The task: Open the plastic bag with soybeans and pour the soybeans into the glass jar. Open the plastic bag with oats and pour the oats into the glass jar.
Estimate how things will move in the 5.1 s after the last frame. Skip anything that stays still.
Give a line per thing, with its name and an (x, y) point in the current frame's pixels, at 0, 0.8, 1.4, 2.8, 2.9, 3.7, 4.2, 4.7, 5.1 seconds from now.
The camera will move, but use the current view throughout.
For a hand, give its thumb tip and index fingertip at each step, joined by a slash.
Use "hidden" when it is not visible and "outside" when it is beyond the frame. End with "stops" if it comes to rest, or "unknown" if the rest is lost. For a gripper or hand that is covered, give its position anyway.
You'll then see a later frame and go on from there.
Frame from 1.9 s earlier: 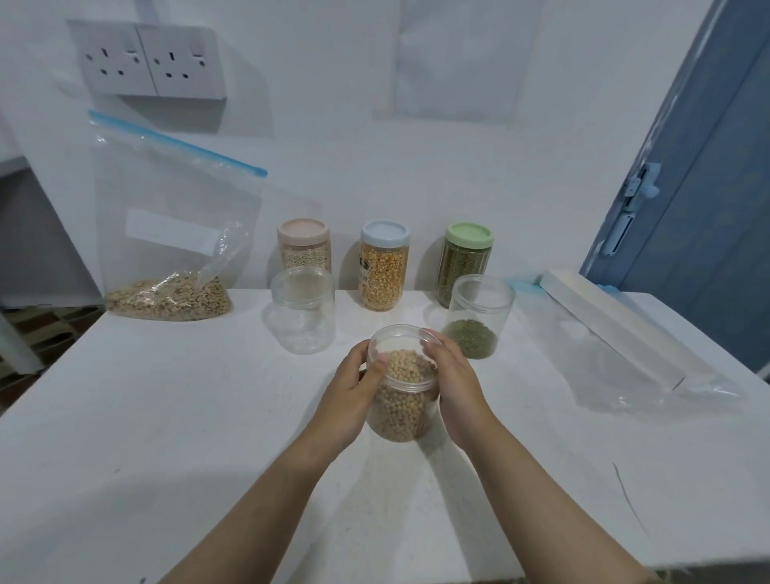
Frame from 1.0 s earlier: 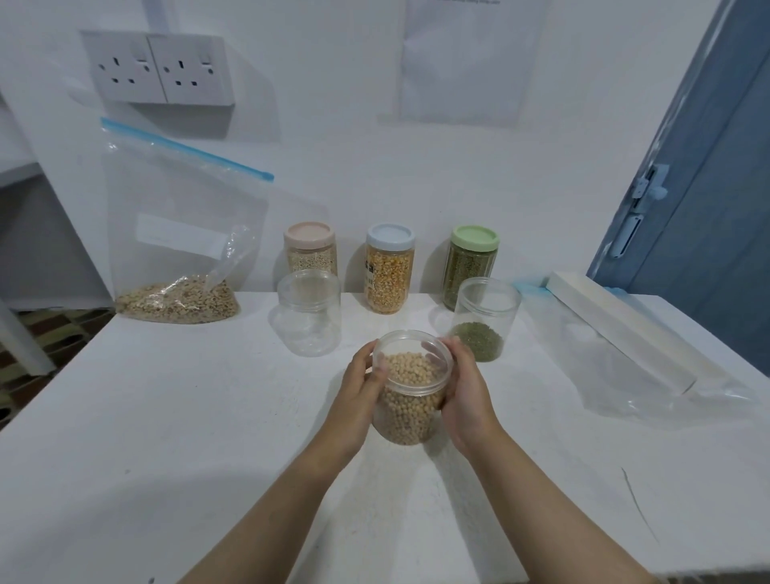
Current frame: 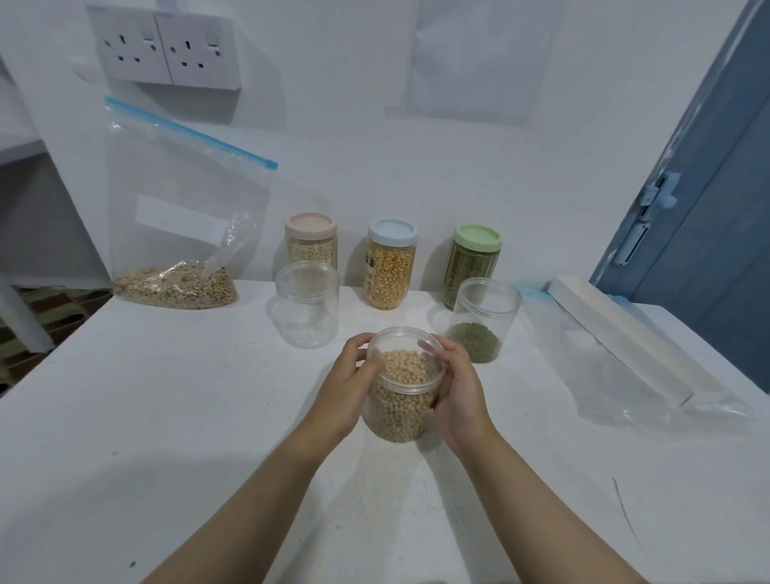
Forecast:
clear lidded jar of soybeans: (402, 385) (402, 388) (401, 387) (395, 314) stops
clear round jar: (308, 306) (308, 306) (308, 306) (308, 306) (308, 306) (322, 352) (363, 396) (386, 392) (387, 396)
clear round lid: (307, 279) (307, 279) (307, 279) hidden hidden (321, 325) (367, 364) (387, 360) (390, 364)
left hand: (381, 351)/(383, 334) (378, 351)/(372, 334) (381, 352)/(382, 330) (323, 246)/(323, 230) (305, 252)/(300, 235) (295, 330)/(285, 307) (343, 362)/(336, 337) (363, 357)/(357, 331) (367, 359)/(361, 332)
right hand: (428, 348)/(426, 342) (440, 338)/(430, 335) (431, 344)/(429, 344) (362, 246)/(361, 232) (338, 254)/(337, 241) (330, 335)/(357, 300) (380, 373)/(396, 347) (410, 364)/(413, 342) (420, 355)/(407, 333)

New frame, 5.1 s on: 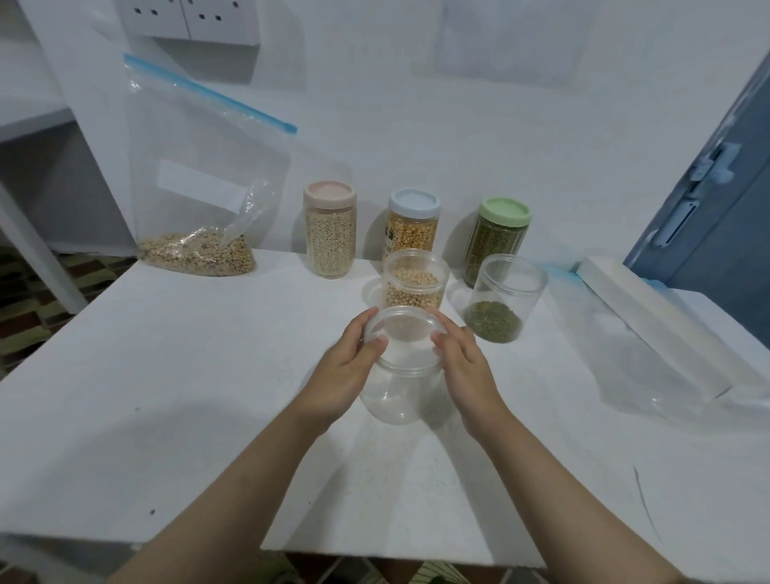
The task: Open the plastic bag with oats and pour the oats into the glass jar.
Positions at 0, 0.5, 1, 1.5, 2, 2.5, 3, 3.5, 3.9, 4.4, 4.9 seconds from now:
clear round lid: (405, 337) (408, 342) (410, 340) (409, 345) (410, 345) (411, 345) (411, 341) (479, 328) (483, 382) stops
left hand: (382, 331)/(377, 304) (383, 334)/(388, 315) (397, 370)/(384, 318) (398, 382)/(386, 320) (392, 380)/(383, 325) (392, 380)/(383, 325) (399, 380)/(382, 317) (407, 374)/(378, 319) (424, 368)/(377, 320) (344, 276)/(317, 251) (148, 172)/(135, 153)
right hand: (436, 330)/(424, 307) (447, 332)/(433, 320) (453, 337)/(439, 319) (429, 361)/(442, 332) (448, 353)/(446, 335) (445, 351)/(437, 325) (422, 358)/(433, 315) (473, 351)/(496, 317) (471, 401)/(511, 384) (469, 295)/(467, 282) (244, 188)/(257, 173)

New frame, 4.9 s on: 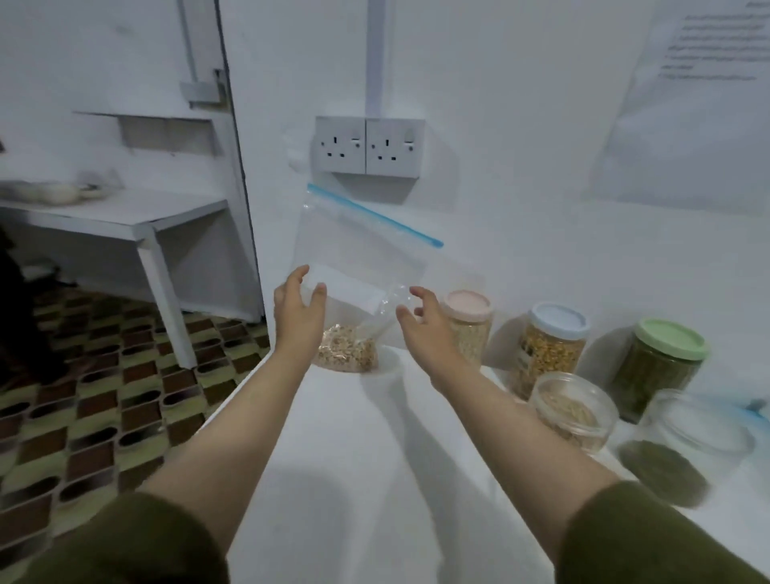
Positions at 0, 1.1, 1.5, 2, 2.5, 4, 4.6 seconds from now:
plastic bag of oats with blue zipper: (357, 284) (382, 375) (402, 474) (397, 539) (402, 578) (448, 513) (434, 508)
left hand: (317, 283)/(308, 265) (315, 387)/(305, 338) (320, 445)/(297, 385) (444, 420)/(449, 370) (578, 461)/(575, 442) (402, 382)/(362, 316) (376, 495)/(350, 430)
right hand: (401, 304)/(409, 287) (448, 381)/(470, 327) (495, 465)/(533, 393) (536, 404)/(541, 362) (586, 487)/(597, 454) (500, 408)/(483, 374) (483, 403)/(476, 342)

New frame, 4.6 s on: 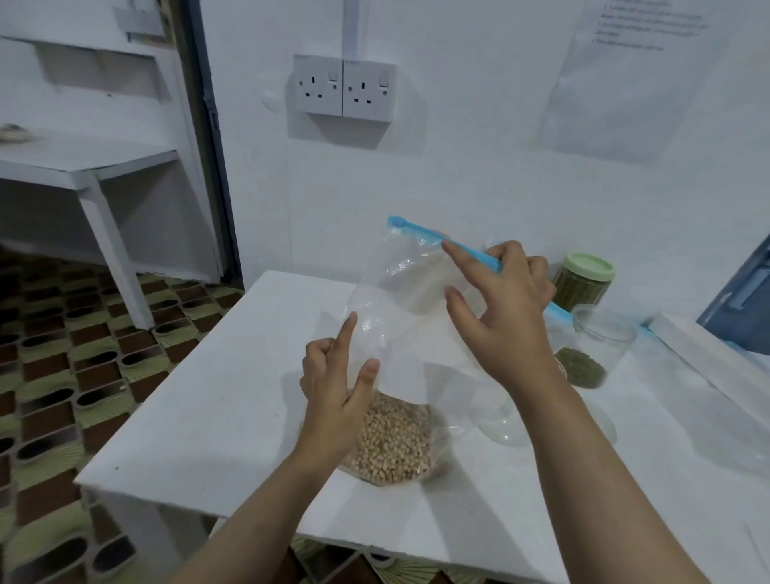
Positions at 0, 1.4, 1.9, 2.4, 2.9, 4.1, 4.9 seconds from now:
plastic bag of oats with blue zipper: (415, 359) (363, 314) (363, 315) (367, 309) (362, 314) (412, 266) (461, 246)
left hand: (371, 357)/(349, 312) (340, 277)/(348, 236) (326, 298)/(317, 255) (323, 285)/(313, 242) (294, 294)/(253, 259) (348, 204)/(308, 164) (407, 146)/(370, 103)
right hand: (451, 283)/(446, 241) (406, 252)/(427, 202) (418, 260)/(443, 211) (424, 276)/(450, 222) (419, 275)/(445, 221) (527, 239)/(550, 188) (573, 257)/(602, 205)

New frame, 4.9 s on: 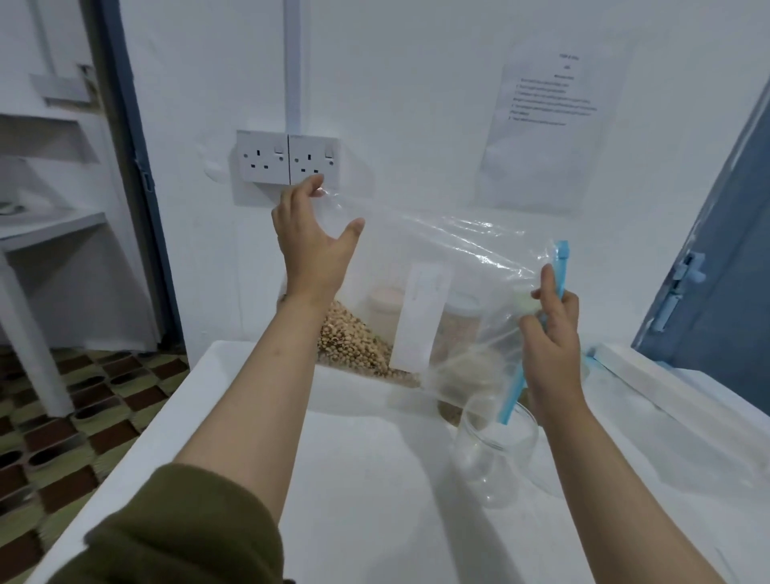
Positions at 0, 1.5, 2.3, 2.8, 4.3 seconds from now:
plastic bag of oats with blue zipper: (423, 311) (434, 306) (437, 306) (440, 311) (442, 312)
left hand: (361, 219)/(322, 180) (393, 201)/(361, 152) (398, 199)/(368, 150) (410, 204)/(381, 153) (412, 207)/(386, 156)
right hand: (527, 312)/(545, 264) (533, 338)/(563, 286) (538, 340)/(568, 295) (543, 353)/(573, 303) (544, 359)/(572, 309)

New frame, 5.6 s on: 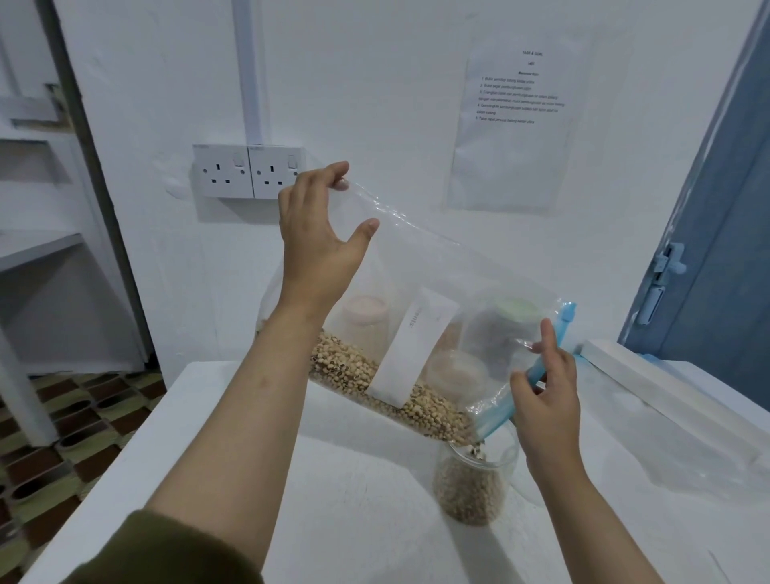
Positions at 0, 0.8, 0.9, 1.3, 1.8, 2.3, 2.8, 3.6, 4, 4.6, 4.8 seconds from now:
left hand: (374, 219)/(344, 168) (376, 219)/(346, 170) (377, 218)/(347, 169) (378, 216)/(350, 167) (383, 216)/(357, 166) (384, 215)/(358, 163) (388, 211)/(362, 160) (390, 211)/(366, 160) stops

